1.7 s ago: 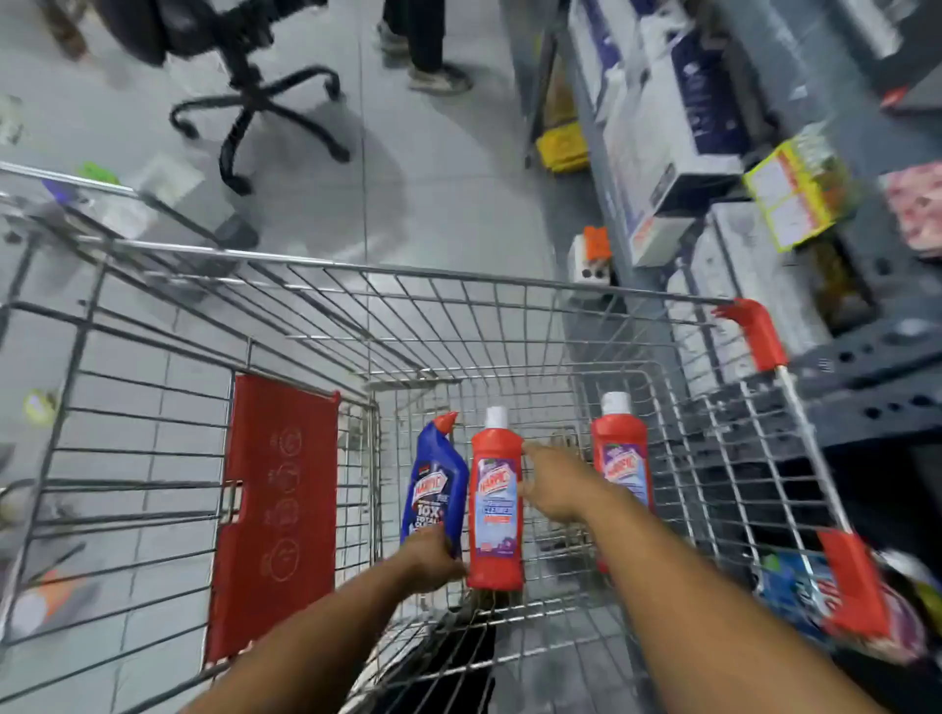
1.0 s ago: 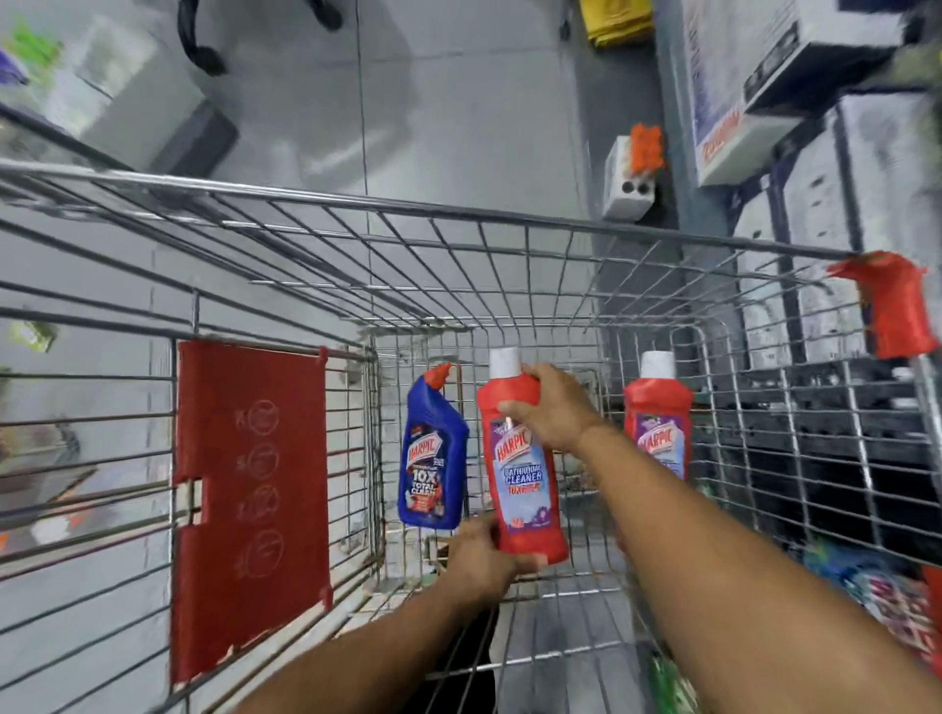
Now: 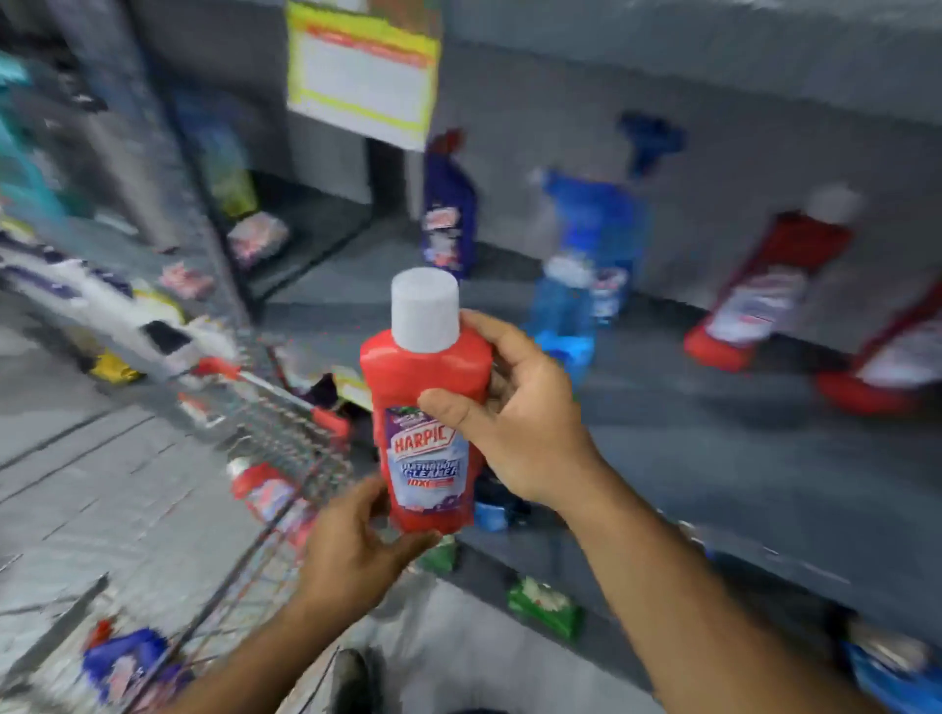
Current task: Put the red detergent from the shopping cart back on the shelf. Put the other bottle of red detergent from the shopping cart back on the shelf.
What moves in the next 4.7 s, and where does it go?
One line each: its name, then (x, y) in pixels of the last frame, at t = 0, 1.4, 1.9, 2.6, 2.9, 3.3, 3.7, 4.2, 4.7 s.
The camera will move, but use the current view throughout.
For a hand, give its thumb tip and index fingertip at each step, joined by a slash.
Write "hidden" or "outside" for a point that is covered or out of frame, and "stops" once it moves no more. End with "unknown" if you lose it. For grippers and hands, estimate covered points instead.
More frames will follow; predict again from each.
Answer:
red Harpic bottle with white cap: (427, 412) hidden hidden hidden hidden hidden outside stops
red Harpic bottle with white cap: (272, 501) (272, 501) (291, 498) (303, 519) (231, 473) (350, 376) (757, 428) (850, 439) (850, 439)
left hand: (441, 541)/(424, 485) (265, 511)/(246, 490) (245, 541)/(232, 548) (319, 549)/(307, 536) (242, 538)/(225, 513) (365, 493)/(347, 432) (706, 519)/(718, 466) (749, 511)/(731, 454) (187, 545)/(159, 534)
right hand: (425, 402)/(445, 316) (514, 436)/(508, 403) (215, 467)/(227, 447) (238, 506)/(253, 475) (172, 458)/(195, 403) (308, 385)/(342, 288) (779, 432)/(892, 363) (909, 412)/outside (340, 441)/(333, 404)

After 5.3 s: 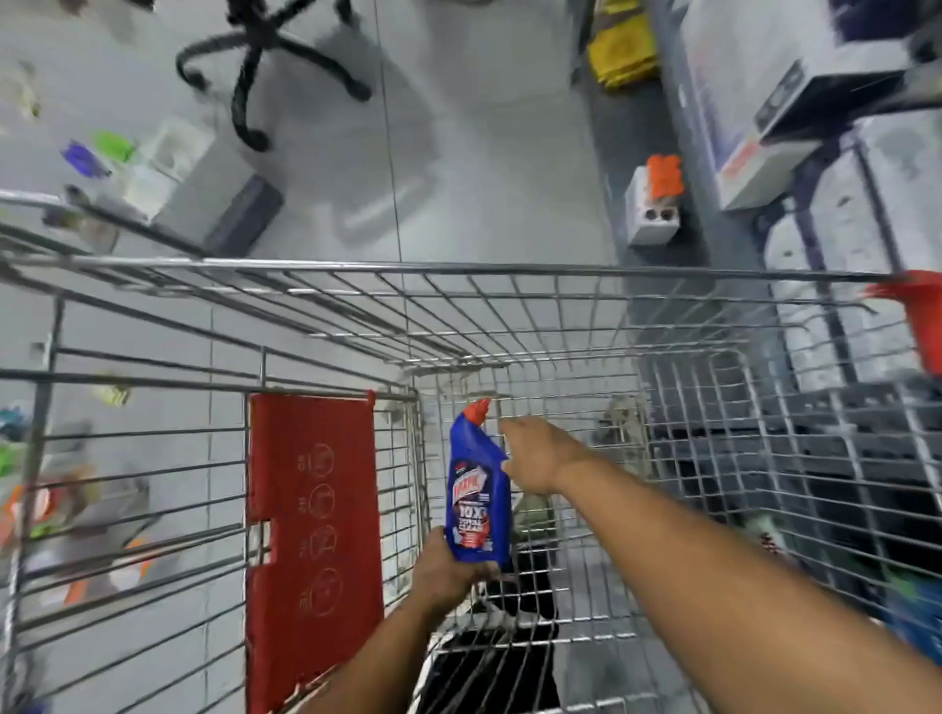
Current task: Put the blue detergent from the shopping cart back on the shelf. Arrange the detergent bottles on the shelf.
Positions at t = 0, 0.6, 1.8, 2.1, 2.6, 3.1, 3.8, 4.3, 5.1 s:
blue Harpic bottle with orange cap: (477, 489) (486, 470) hidden hidden hidden hidden hidden hidden hidden
left hand: (497, 582)/(473, 551) (505, 555)/(468, 516) outside unknown

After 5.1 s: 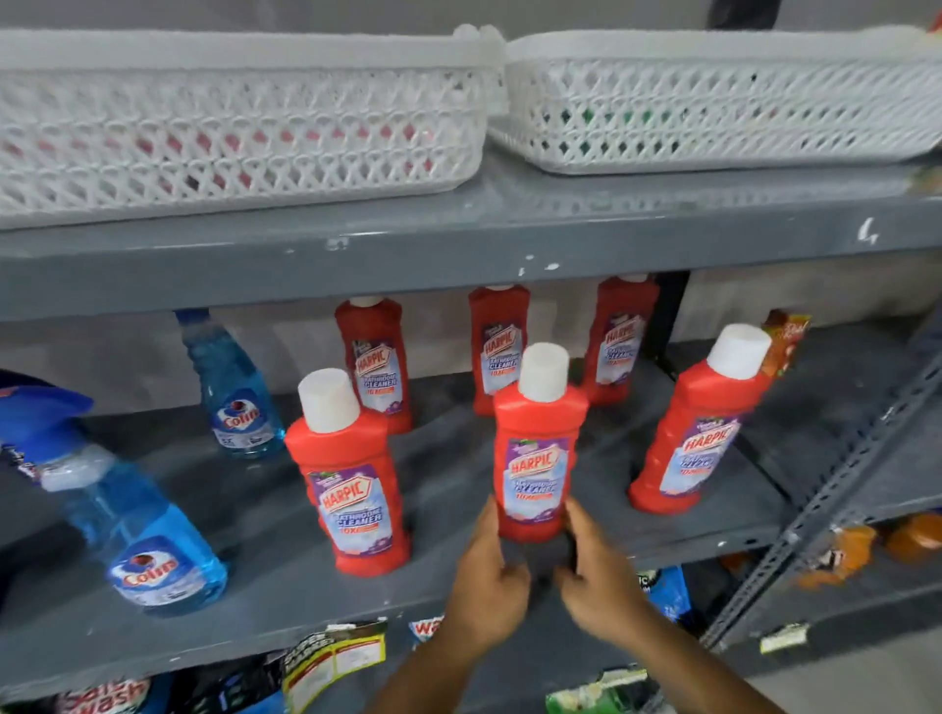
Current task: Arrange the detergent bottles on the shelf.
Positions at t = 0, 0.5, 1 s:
red Harpic bottle with white cap: (702, 430) (702, 430) (673, 425)
left hand: (517, 573)/(522, 487) (600, 601)/(574, 501) (679, 542)/(654, 465)
right hand: (556, 573)/(549, 494) (688, 548)/(705, 482) (693, 525)/(682, 451)

